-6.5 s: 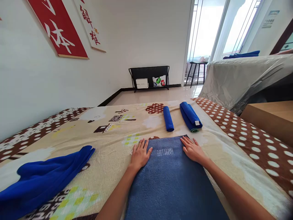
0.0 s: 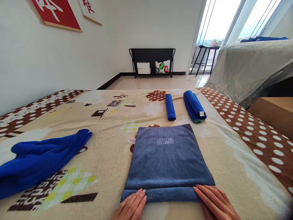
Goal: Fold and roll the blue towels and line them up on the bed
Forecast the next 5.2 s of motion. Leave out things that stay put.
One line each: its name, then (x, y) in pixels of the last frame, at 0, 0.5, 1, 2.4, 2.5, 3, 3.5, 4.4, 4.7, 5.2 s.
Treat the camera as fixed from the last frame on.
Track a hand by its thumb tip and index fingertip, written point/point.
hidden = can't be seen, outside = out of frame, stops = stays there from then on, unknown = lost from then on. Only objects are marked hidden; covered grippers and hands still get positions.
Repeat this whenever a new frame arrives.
grey-blue HAPPY LIFE towel: (167, 163) (169, 163) (170, 170) (168, 169) (168, 170) (168, 169) (169, 168) (168, 170) (168, 169) (168, 167)
left hand: (135, 209)/(147, 198) (126, 202)/(139, 193) (161, 218)/(168, 204) (145, 199)/(147, 183) (157, 201)/(159, 185) (158, 199)/(160, 183) (157, 197)/(161, 181) unknown
right hand: (206, 202)/(195, 190) (219, 199)/(206, 188) (202, 212)/(189, 199) (197, 192)/(196, 176) (186, 199)/(183, 183) (182, 198)/(178, 184) (175, 200)/(169, 184) (216, 207)/(206, 195) (215, 198)/(204, 187) (193, 193)/(182, 182)

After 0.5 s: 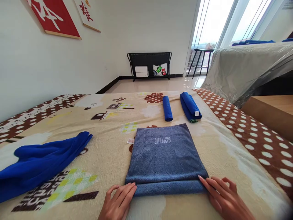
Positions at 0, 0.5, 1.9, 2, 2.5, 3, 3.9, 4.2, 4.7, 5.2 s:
grey-blue HAPPY LIFE towel: (166, 160) (166, 167) (165, 166) (165, 167) (165, 166) (166, 165) (165, 167) (165, 166) (164, 164) (164, 162)
left hand: (126, 197)/(138, 189) (159, 210)/(165, 198) (144, 194)/(146, 180) (154, 196)/(157, 181) (156, 194)/(158, 179) (155, 192)/(159, 177) unknown
right hand: (213, 192)/(201, 182) (196, 203)/(184, 192) (192, 185)/(191, 171) (182, 192)/(179, 178) (178, 191)/(174, 179) (171, 194)/(166, 180) (210, 199)/(201, 188) (208, 191)/(199, 181) (188, 187)/(178, 177) (191, 184)/(181, 167)

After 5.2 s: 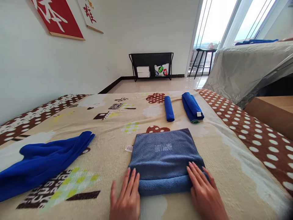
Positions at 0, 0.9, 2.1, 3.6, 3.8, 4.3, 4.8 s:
left hand: (138, 189)/(144, 173) (149, 177)/(151, 161) (138, 135)/(136, 134) (127, 198)/(140, 182) (126, 191)/(139, 180) (127, 188)/(136, 178) (144, 189)/(147, 172)
right hand: (193, 186)/(183, 168) (183, 174)/(179, 159) (182, 130)/(183, 131) (204, 188)/(192, 177) (201, 181)/(193, 176) (204, 178)/(201, 172) (189, 182)/(187, 163)

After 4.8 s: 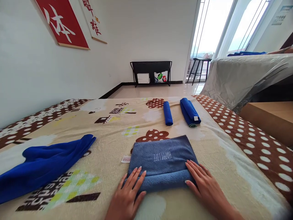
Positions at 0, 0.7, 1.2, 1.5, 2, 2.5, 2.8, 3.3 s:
grey-blue HAPPY LIFE towel: (163, 164) (163, 165) (163, 163) (162, 168) (162, 165) (163, 164) (163, 165) (164, 177)
left hand: (143, 189)/(146, 173) (141, 184)/(141, 169) (136, 187)/(146, 179) (148, 184)/(154, 173) (139, 173)/(140, 161) (141, 170)/(142, 157) (131, 192)/(141, 177) (130, 183)/(138, 183)
right hand: (186, 182)/(184, 165) (189, 170)/(188, 158) (194, 178)/(188, 178) (184, 181)/(173, 169) (186, 168)/(184, 157) (186, 160)/(183, 151) (197, 179)/(188, 167) (196, 174)/(190, 175)

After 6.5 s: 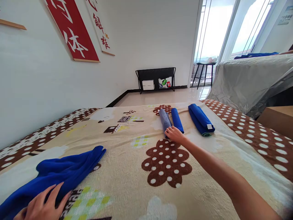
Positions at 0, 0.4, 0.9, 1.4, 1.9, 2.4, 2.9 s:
right hand: (167, 134)/(168, 131) (180, 141)/(175, 134) (208, 143)/(202, 138) (199, 175)/(190, 170) outside (206, 217)/outside outside/(206, 219)

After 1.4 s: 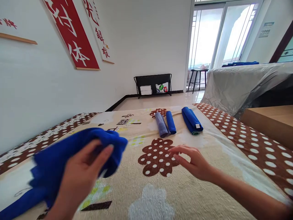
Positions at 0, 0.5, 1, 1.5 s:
right hand: (177, 156)/(172, 153) (180, 188)/(192, 191) (183, 186)/(184, 189) (173, 186)/(182, 186)

